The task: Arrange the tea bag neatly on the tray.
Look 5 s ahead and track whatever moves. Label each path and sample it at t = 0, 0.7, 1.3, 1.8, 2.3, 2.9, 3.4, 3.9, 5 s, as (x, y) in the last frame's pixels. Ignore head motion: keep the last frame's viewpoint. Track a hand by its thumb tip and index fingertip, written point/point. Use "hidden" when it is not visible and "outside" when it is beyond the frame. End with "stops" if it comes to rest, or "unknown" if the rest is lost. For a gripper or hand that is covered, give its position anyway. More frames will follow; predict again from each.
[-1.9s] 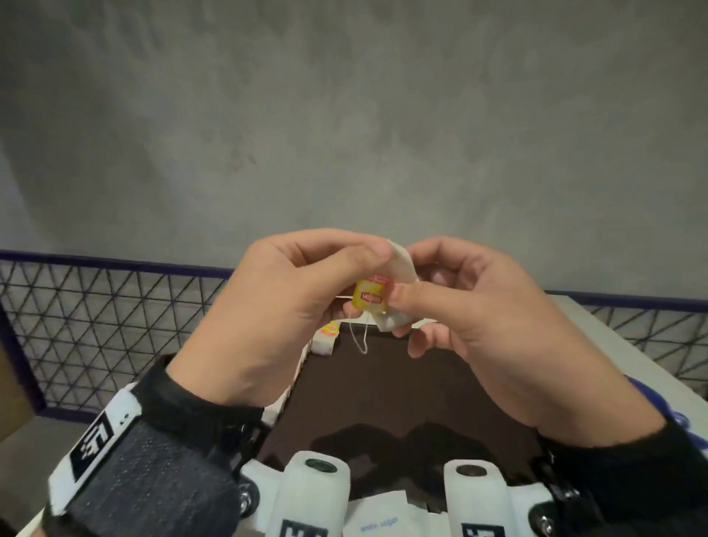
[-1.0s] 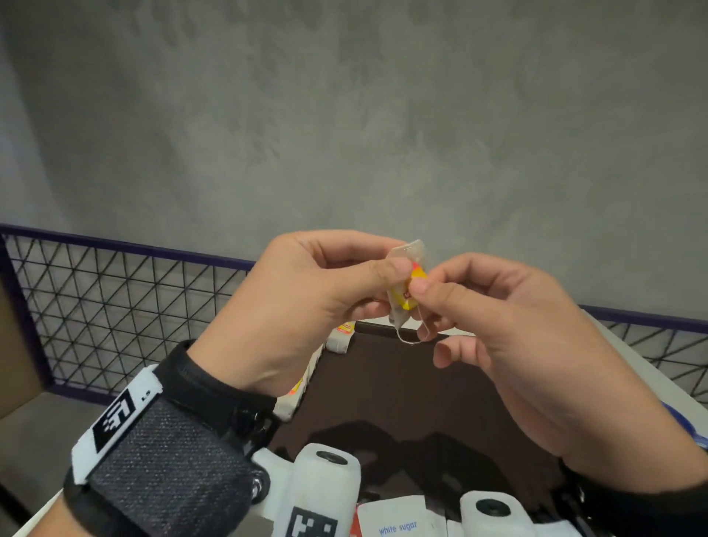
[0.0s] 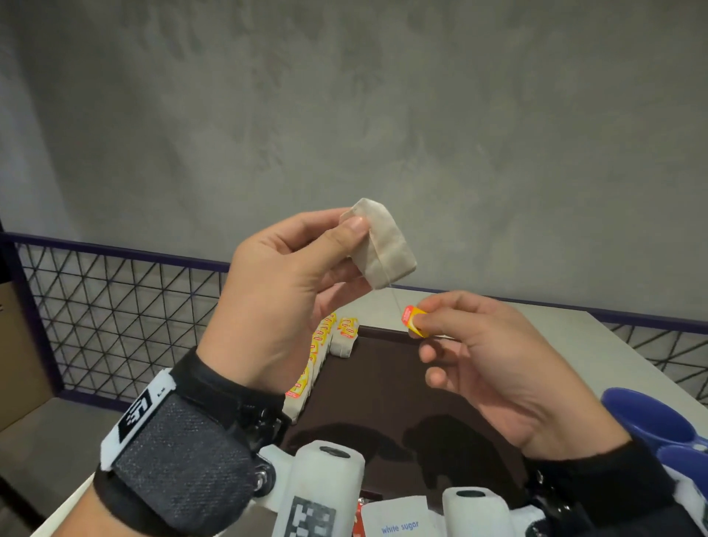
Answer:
tea bag with yellow tag: (381, 244) (409, 330) (401, 334) (418, 306) (428, 299) (437, 308) (440, 310) (425, 300) (331, 356)
left hand: (365, 230)/(369, 224) (425, 306)/(411, 273) (404, 290)/(405, 296) (409, 301)/(402, 276) (413, 297)/(412, 277) (424, 308)/(422, 308) (428, 307)/(419, 281) (422, 296)/(401, 259) (213, 326)/(222, 325)
right hand: (405, 323)/(412, 312) (435, 298)/(416, 285) (424, 321)/(418, 292) (441, 306)/(438, 305) (441, 287)/(460, 263) (437, 296)/(450, 275) (438, 295)/(449, 261) (458, 287)/(444, 288) (348, 355)/(347, 346)

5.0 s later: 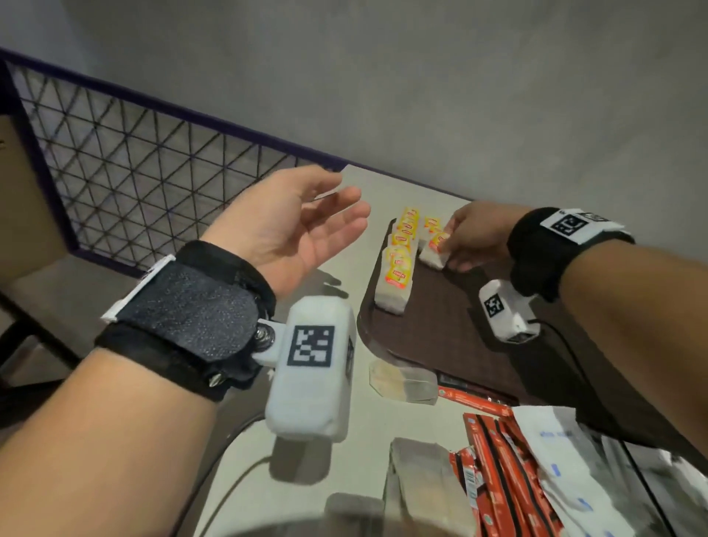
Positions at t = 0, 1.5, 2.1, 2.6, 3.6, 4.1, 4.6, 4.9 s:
tea bag with yellow tag: (404, 383) hidden (444, 291) (455, 262) (429, 253) stops
bunch of tea bags: (426, 489) (426, 489) (426, 489) (426, 489) (426, 489) (426, 489) outside (382, 509)
left hand: (341, 181)/(346, 183) (332, 196)/(332, 197) (443, 254)/(452, 258) (428, 242)/(432, 246) (386, 231)/(385, 236) (384, 227)/(382, 232) (392, 230)/(393, 238) (397, 230)/(398, 237)
right hand: (441, 256)/(445, 245) (368, 375)/(399, 385) (476, 275)/(456, 279) (467, 246)/(468, 245) (436, 254)/(440, 249) outside/(426, 464) outside outside

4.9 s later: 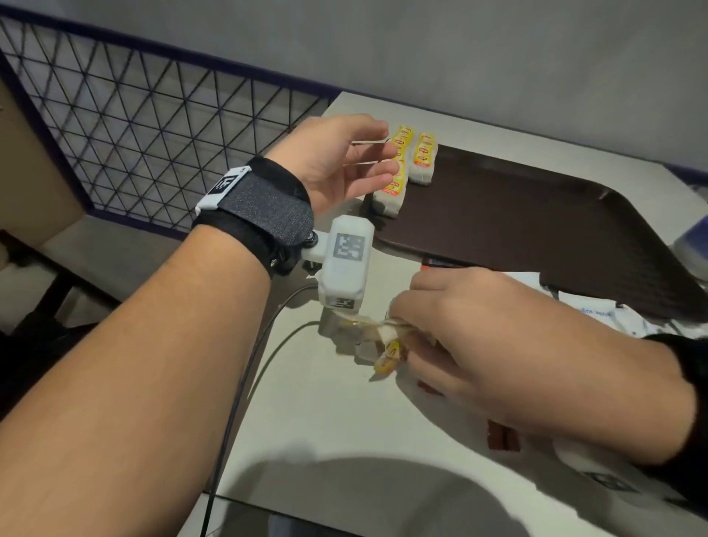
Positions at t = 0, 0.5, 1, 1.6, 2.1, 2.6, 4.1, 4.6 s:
bunch of tea bags: (382, 338) (448, 227) (452, 237) (448, 230) (443, 205) (443, 217) (437, 214) (444, 199)
tea bag with yellow tag: hidden hidden hidden hidden (516, 210) (528, 210) (573, 212) (540, 230)
left hand: (385, 130)/(386, 137) (470, 115)/(479, 179) (507, 194)/(512, 217) (511, 191)/(487, 216) (496, 193)/(497, 200) (496, 210)/(497, 198) (483, 183)/(480, 185) (493, 184)/(499, 184)
right hand: (400, 344)/(425, 352) (473, 203)/(461, 215) (519, 173)/(495, 178) (532, 186)/(538, 179) (521, 213)/(518, 193) (527, 210)/(520, 189) (544, 216)/(539, 187) (510, 221)/(499, 185)

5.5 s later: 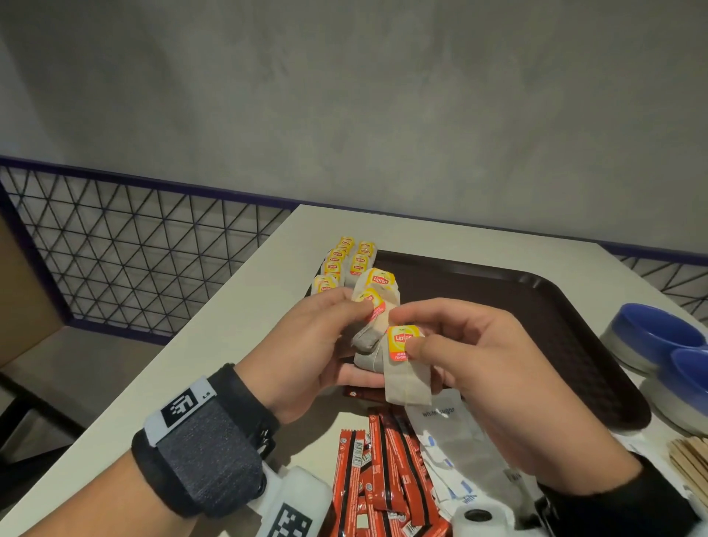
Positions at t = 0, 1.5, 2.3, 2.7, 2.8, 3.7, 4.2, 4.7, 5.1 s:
bunch of tea bags: (374, 313) (294, 277) (331, 299) (323, 304) (327, 300) (342, 299) stops
tea bag with yellow tag: (406, 365) (335, 280) hidden hidden hidden hidden hidden hidden hidden
tea bag with yellow tag: hidden hidden (338, 278) (348, 268) (368, 267) (386, 331) (380, 337) stops
left hand: (373, 304)/(393, 307) (296, 263)/(304, 268) (329, 285)/(352, 282) (325, 316)/(347, 297) (326, 315)/(353, 296) (374, 321)/(372, 301) (379, 321)/(376, 297) (374, 311)/(370, 289) (373, 311)/(369, 293)
right hand: (404, 345)/(389, 327) (362, 250)/(372, 251) (349, 277)/(352, 276) (367, 263)/(360, 259) (386, 265)/(376, 262) (389, 321)/(388, 298) (398, 315)/(395, 313) (405, 316)/(401, 304) (410, 312)/(402, 305)

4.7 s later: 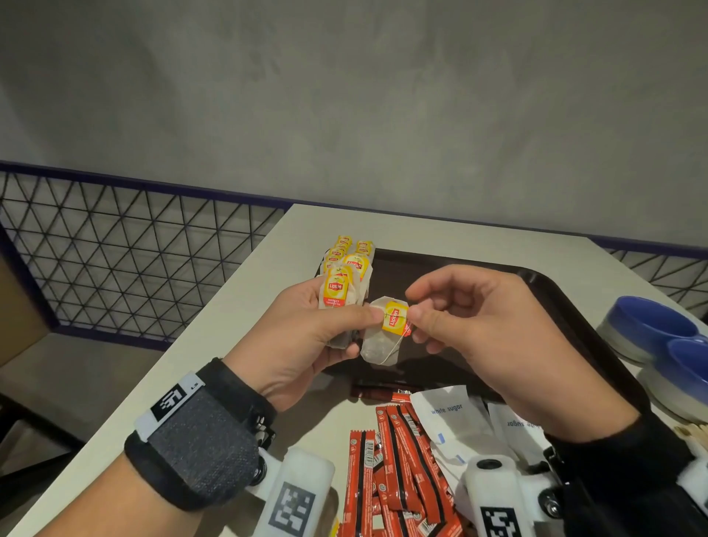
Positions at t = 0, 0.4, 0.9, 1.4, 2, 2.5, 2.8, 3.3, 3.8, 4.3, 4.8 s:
bunch of tea bags: (344, 297) (344, 297) (358, 308) (359, 309) (355, 301) (361, 298) (354, 293) (354, 289) (357, 296) (357, 298) (361, 301)
tea bag with yellow tag: (385, 331) (388, 332) (405, 345) (406, 346) (410, 337) (416, 338) (409, 338) (400, 341) (403, 332) (400, 340) (404, 340)
left hand: (381, 311)/(375, 289) (380, 311)/(374, 293) (392, 336)/(383, 314) (390, 339)/(387, 318) (398, 325)/(382, 307) (401, 336)/(392, 304) (393, 328)/(385, 304) (392, 319)/(382, 298) (397, 317)/(389, 298) (394, 328)/(384, 307) (400, 332)/(388, 310)
right hand: (413, 315)/(409, 303) (418, 311)/(410, 304) (419, 309)/(405, 315) (414, 311)/(401, 317) (415, 300)/(403, 298) (418, 305)/(402, 299) (416, 315)/(397, 309) (409, 325)/(393, 315) (418, 307)/(398, 297) (411, 317)/(403, 309) (414, 317)/(411, 313)

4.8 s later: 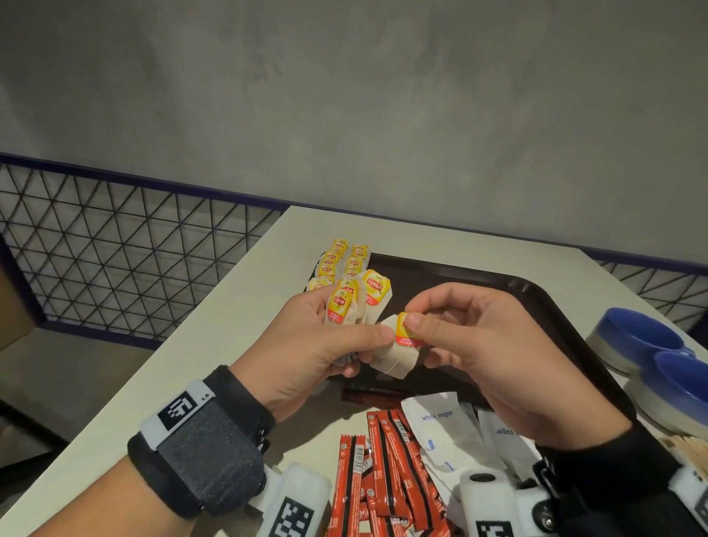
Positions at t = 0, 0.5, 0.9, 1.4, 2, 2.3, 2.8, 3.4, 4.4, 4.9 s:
bunch of tea bags: (355, 306) (352, 299) (295, 280) (272, 298) (272, 291) (291, 288) (418, 300) (444, 324) (392, 301) (245, 255)
tea bag with yellow tag: (397, 345) (390, 344) (375, 283) (353, 299) (350, 293) stops
tea bag with yellow tag: hidden hidden hidden hidden hidden hidden hidden (465, 349) (481, 325) (371, 307)
left hand: (393, 337)/(382, 315) (388, 324)/(379, 305) (329, 266)/(324, 275) (278, 278)/(281, 278) (280, 297)/(290, 278) (301, 305)/(312, 284) (426, 323)/(431, 281) (479, 359)/(461, 316) (400, 309)/(410, 294) (258, 257)/(274, 251)
right hand: (407, 323)/(404, 319) (397, 317)/(388, 325) (374, 276)/(378, 277) (352, 294)/(354, 288) (350, 274)/(351, 280) (358, 287)/(358, 283) (471, 291)/(459, 291) (472, 344)/(464, 341) (499, 331)/(472, 325) (383, 314)/(378, 305)

